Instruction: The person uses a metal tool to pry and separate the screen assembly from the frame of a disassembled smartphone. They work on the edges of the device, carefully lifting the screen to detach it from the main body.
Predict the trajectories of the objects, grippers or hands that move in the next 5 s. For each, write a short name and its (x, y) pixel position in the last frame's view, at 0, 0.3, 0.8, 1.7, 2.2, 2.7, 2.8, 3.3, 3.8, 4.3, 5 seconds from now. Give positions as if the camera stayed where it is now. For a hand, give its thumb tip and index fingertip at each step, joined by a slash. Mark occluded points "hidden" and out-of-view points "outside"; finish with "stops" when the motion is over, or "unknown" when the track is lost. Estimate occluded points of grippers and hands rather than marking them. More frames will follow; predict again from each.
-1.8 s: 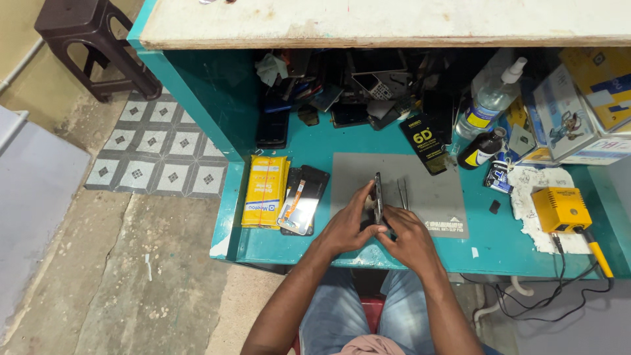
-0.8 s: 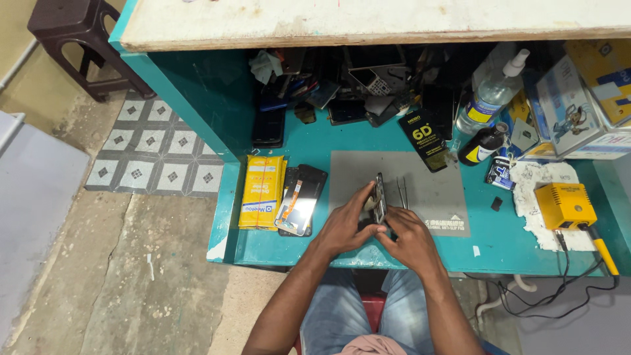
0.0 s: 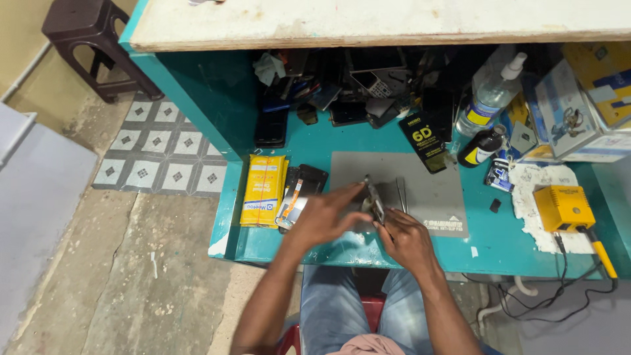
smartphone frame with black and silver interior: (375, 200) (377, 196) (374, 197) (371, 196) (368, 195) (368, 194) stops
left hand: (369, 217)/(358, 175) (185, 15)/(179, 2) (271, 47)/outside (385, 224)/(363, 181) (383, 225)/(360, 180) (382, 224)/(360, 178) (382, 223)/(361, 178) (381, 223)/(361, 179) (380, 224)/(359, 180) (382, 227)/(359, 180) (378, 223)/(357, 180)

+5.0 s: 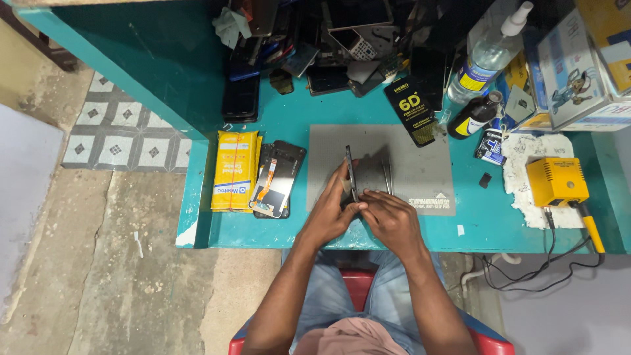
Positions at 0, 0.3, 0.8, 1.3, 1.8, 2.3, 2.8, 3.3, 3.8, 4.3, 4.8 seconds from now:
smartphone frame with black and silver interior: (351, 174) (350, 172) (336, 176) (339, 179) (341, 196) (335, 175) (334, 171) (326, 183) (323, 212) (342, 198) (342, 190)
green and black toothbrush: hidden hidden hidden hidden (264, 141) (309, 258) (307, 276) (334, 290) (451, 317) (379, 245) (370, 237)
left hand: (367, 205)/(344, 158) (367, 203)/(344, 158) (358, 202)/(342, 174) (363, 205)/(338, 160) (357, 207)/(340, 173) (354, 206)/(332, 163) (356, 204)/(330, 157) (352, 210)/(327, 161) (315, 198)/(324, 155) (355, 202)/(332, 194) (345, 270)/(320, 150)
right hand: (362, 205)/(364, 200) (363, 206)/(364, 200) (374, 190)/(385, 180) (394, 192)/(390, 175) (287, 153)/(259, 128) (322, 222)/(321, 219) (307, 276)/(308, 256) (339, 288)/(326, 282) (445, 331)/(427, 325) (349, 247)/(369, 256) (347, 239)/(359, 250)

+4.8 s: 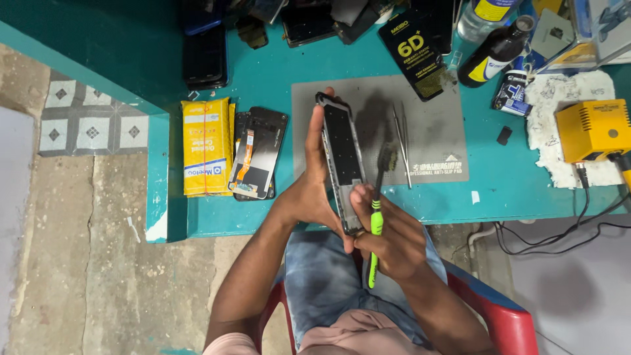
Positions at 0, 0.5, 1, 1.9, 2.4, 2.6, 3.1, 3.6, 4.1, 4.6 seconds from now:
smartphone frame with black and silver interior: (341, 163) (334, 157) (342, 159) (335, 160) (332, 169) (335, 166) (341, 174) (327, 166) (335, 165) (332, 160)
green and black toothbrush: (378, 217) (390, 203) (453, 169) (395, 213) (394, 198) (401, 140) (414, 154) (446, 149) (432, 129) (425, 135)
left hand: (352, 251)/(310, 115) (351, 236)/(309, 104) (355, 233)/(319, 110) (350, 243)/(313, 113) (337, 245)/(315, 119) (335, 248)/(322, 118) (323, 249)/(333, 114) (310, 131)/(341, 115) (313, 245)/(330, 110) (315, 233)/(338, 96)
right hand: (351, 221)/(366, 233) (366, 226)/(371, 215) (430, 187)/(427, 178) (391, 220)/(383, 201) (385, 185)/(375, 170) (399, 143)/(387, 123) (404, 149)/(403, 130) (422, 137)/(417, 122) (427, 136)/(420, 115) (413, 137)/(407, 121)

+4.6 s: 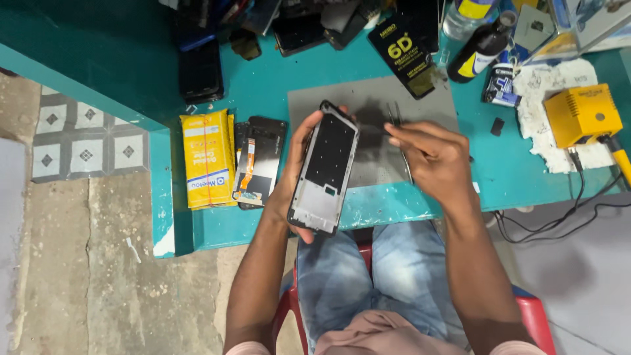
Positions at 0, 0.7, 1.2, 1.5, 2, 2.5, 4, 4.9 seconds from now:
smartphone frame with black and silver interior: (324, 169) (325, 171) (319, 162) (311, 159) (314, 192) (308, 204) (300, 170) (301, 169)
green and black toothbrush: (409, 138) (390, 157) (396, 205) (389, 230) (404, 221) (391, 209) (392, 187) (374, 169)
left hand: (314, 240)/(325, 109) (322, 251)/(313, 122) (330, 245)/(298, 120) (344, 232)/(282, 121) (310, 219)/(238, 165) (330, 253)/(249, 171) (320, 192)/(272, 159) (323, 192)/(275, 159)
right hand: (398, 141)/(391, 126) (387, 160)/(380, 144) (384, 206)/(375, 198) (375, 234)/(366, 221) (368, 266)/(365, 186) (360, 246)/(356, 176) (368, 179)/(353, 166) (368, 169)/(348, 150)

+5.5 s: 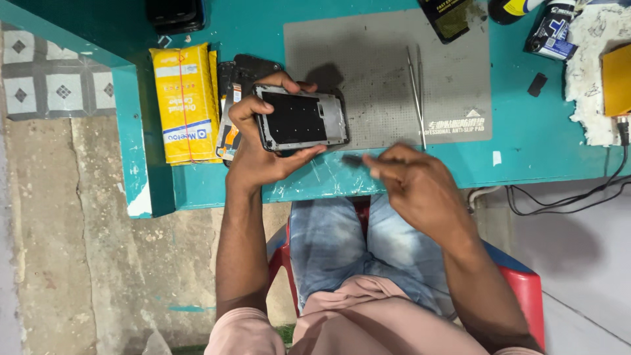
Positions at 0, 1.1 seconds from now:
smartphone frame with black and silver interior: (301, 119) (298, 139)
green and black toothbrush: (385, 173) (414, 145)
left hand: (328, 148)/(270, 108) (332, 168)/(258, 147)
right hand: (380, 170)/(365, 153) (407, 150)/(402, 127)

